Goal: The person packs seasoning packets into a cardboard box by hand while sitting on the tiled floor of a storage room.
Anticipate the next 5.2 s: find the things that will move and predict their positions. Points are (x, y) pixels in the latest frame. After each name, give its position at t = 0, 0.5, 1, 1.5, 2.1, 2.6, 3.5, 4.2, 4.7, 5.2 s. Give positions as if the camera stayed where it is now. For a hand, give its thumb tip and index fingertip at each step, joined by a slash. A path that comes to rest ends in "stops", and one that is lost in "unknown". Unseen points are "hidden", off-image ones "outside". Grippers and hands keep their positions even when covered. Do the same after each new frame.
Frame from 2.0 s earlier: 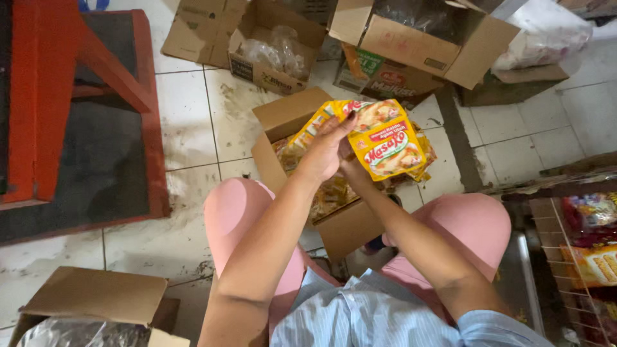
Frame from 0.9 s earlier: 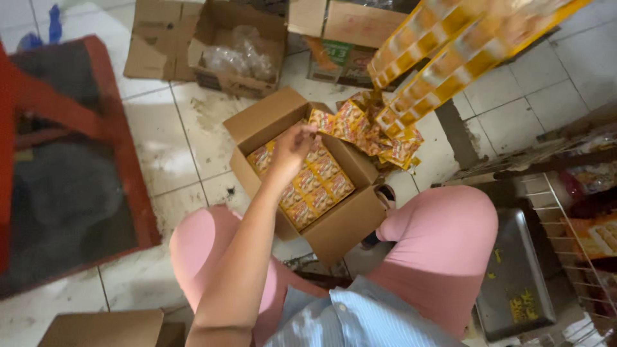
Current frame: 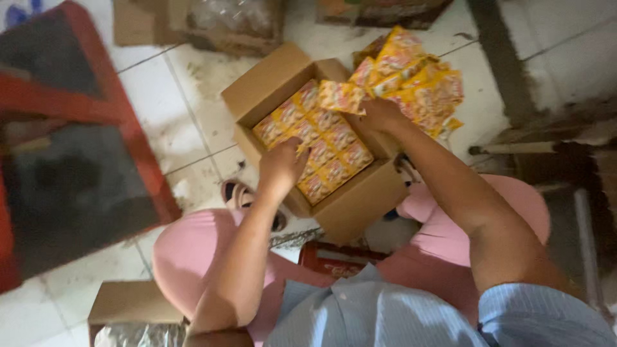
wide sheet of yellow Masako seasoning packets: (316, 145) (307, 134) (299, 132) (306, 109) (313, 131) (315, 148) (332, 139) (327, 129) (289, 74) (341, 122)
left hand: (307, 151)/(298, 142) (306, 164)/(291, 163) (302, 164)/(291, 153) (303, 112)/(279, 82) (295, 100)/(261, 71) (285, 90)/(285, 74) (281, 112)/(293, 112) (254, 117)/(261, 117) (200, 116)/(206, 111) (303, 130)/(293, 121)
right hand: (361, 122)/(362, 113) (347, 167)/(352, 161) (318, 166)/(327, 160) (332, 141)/(335, 126) (348, 160)/(346, 140) (299, 161)/(307, 146) (361, 109)/(366, 103) (394, 127)/(407, 135) (378, 155)/(395, 151) (388, 114)/(389, 104)

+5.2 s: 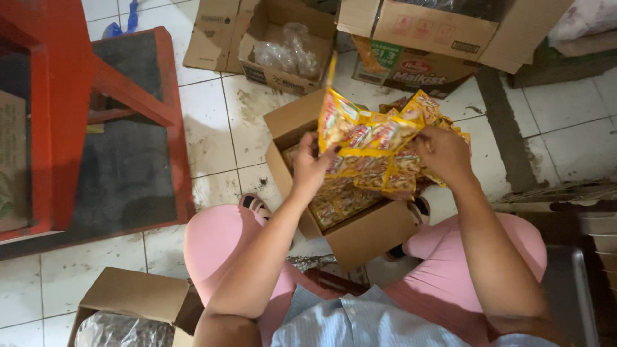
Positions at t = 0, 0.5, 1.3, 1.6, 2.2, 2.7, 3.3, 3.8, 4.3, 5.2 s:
wide sheet of yellow Masako seasoning packets: (368, 147) (357, 146) (372, 154) (375, 160) (372, 156) (372, 158) (369, 149) (362, 150) (389, 152) (381, 154)
left hand: (336, 146)/(327, 138) (377, 185)/(358, 156) (350, 155)/(348, 147) (369, 168)/(365, 162) (376, 174)/(368, 165) (368, 158)/(368, 153) (348, 137)/(343, 126) (325, 136)/(308, 122) (334, 163)/(331, 163) (350, 181)/(348, 166)
right hand: (411, 145)/(413, 137) (385, 169)/(392, 145) (418, 162)/(406, 157) (431, 167)/(417, 149) (401, 168)/(393, 164) (400, 155)/(394, 148) (400, 169)/(406, 170) (403, 177)/(405, 173) (449, 185)/(442, 176) (435, 131)/(431, 127)

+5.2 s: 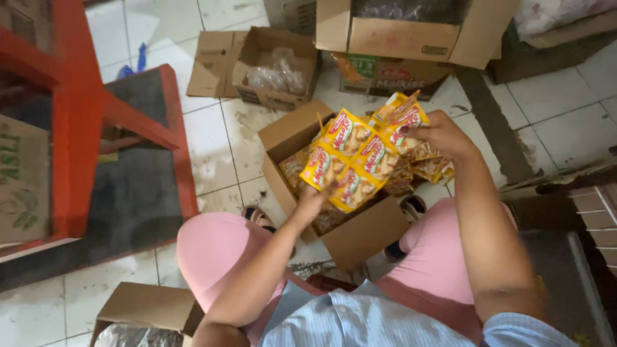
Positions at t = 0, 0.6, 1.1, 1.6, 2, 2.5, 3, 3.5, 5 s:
wide sheet of yellow Masako seasoning packets: (359, 159) (347, 151) (334, 171) (330, 178) (328, 178) (327, 185) (329, 185) (331, 187) (325, 194)
left hand: (333, 187)/(332, 174) (256, 123)/(250, 112) (283, 149)/(281, 147) (286, 159)/(280, 157) (281, 156)/(271, 157) (280, 163)/(255, 138) (337, 190)/(339, 168) (333, 188)/(338, 174) (334, 188)/(330, 176)
right hand: (404, 134)/(401, 131) (434, 138)/(424, 122) (379, 150)/(373, 141) (372, 158)/(365, 150) (371, 153)/(366, 147) (353, 150)/(350, 148) (348, 158)/(343, 155) (346, 177)/(337, 163) (348, 172)/(343, 161)

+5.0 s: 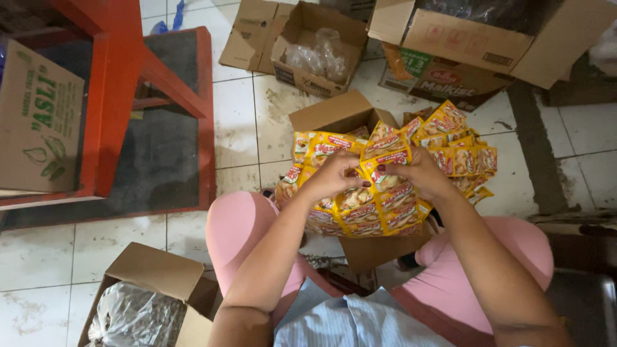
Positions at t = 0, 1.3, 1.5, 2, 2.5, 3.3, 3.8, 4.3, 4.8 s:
left hand: (365, 183)/(363, 171) (363, 176)/(362, 168) (353, 171)/(355, 166) (366, 177)/(358, 158) (362, 175)/(360, 171) (359, 175)/(359, 175) (366, 179)/(357, 184) (362, 176)/(360, 179) (362, 172)/(356, 176)

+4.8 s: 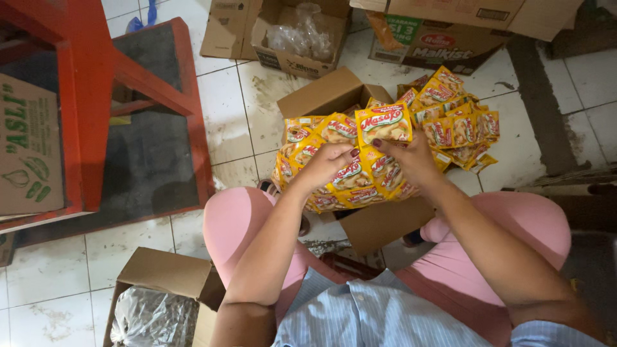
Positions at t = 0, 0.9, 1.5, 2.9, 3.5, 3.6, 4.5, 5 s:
wide sheet of yellow Masako seasoning packets: (350, 162) (350, 160) (349, 157) (351, 154) (338, 142) (335, 144) (318, 134) (332, 111)
left hand: (354, 157)/(348, 161) (358, 153)/(351, 158) (343, 138)/(336, 124) (355, 154)/(356, 145) (285, 130)/(288, 122) (283, 130)/(286, 118) (212, 102)/(216, 97) (222, 13)/(225, 11)
right hand: (375, 147)/(374, 133) (378, 146)/(386, 123) (377, 154)/(373, 143) (386, 141)/(379, 130) (405, 162)/(404, 143) (405, 154)/(406, 140) (427, 138)/(426, 134) (445, 122)/(448, 134)

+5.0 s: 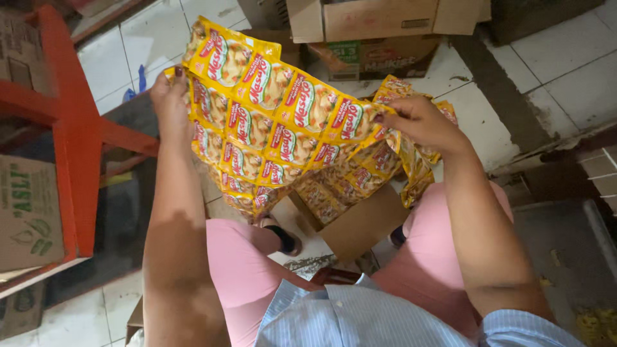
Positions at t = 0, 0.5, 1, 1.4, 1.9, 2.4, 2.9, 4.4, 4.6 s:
wide sheet of yellow Masako seasoning packets: (284, 130) (299, 149) (310, 159) (316, 161) (315, 154) (332, 126) (302, 89) (315, 182) (310, 187)
left hand: (181, 70)/(184, 67) (226, 111)/(229, 106) (260, 145)/(256, 134) (289, 155)/(279, 139) (323, 170)/(286, 144) (279, 148)/(272, 146) (299, 165)/(289, 146) (281, 178)/(283, 159) (291, 164)/(297, 155)
right hand: (381, 120)/(390, 131) (364, 125)/(362, 121) (365, 129)/(365, 110) (372, 123)/(365, 107) (399, 145)/(408, 125) (424, 73)/(435, 65) outside (338, 140)/(338, 140) (328, 158)/(330, 157)

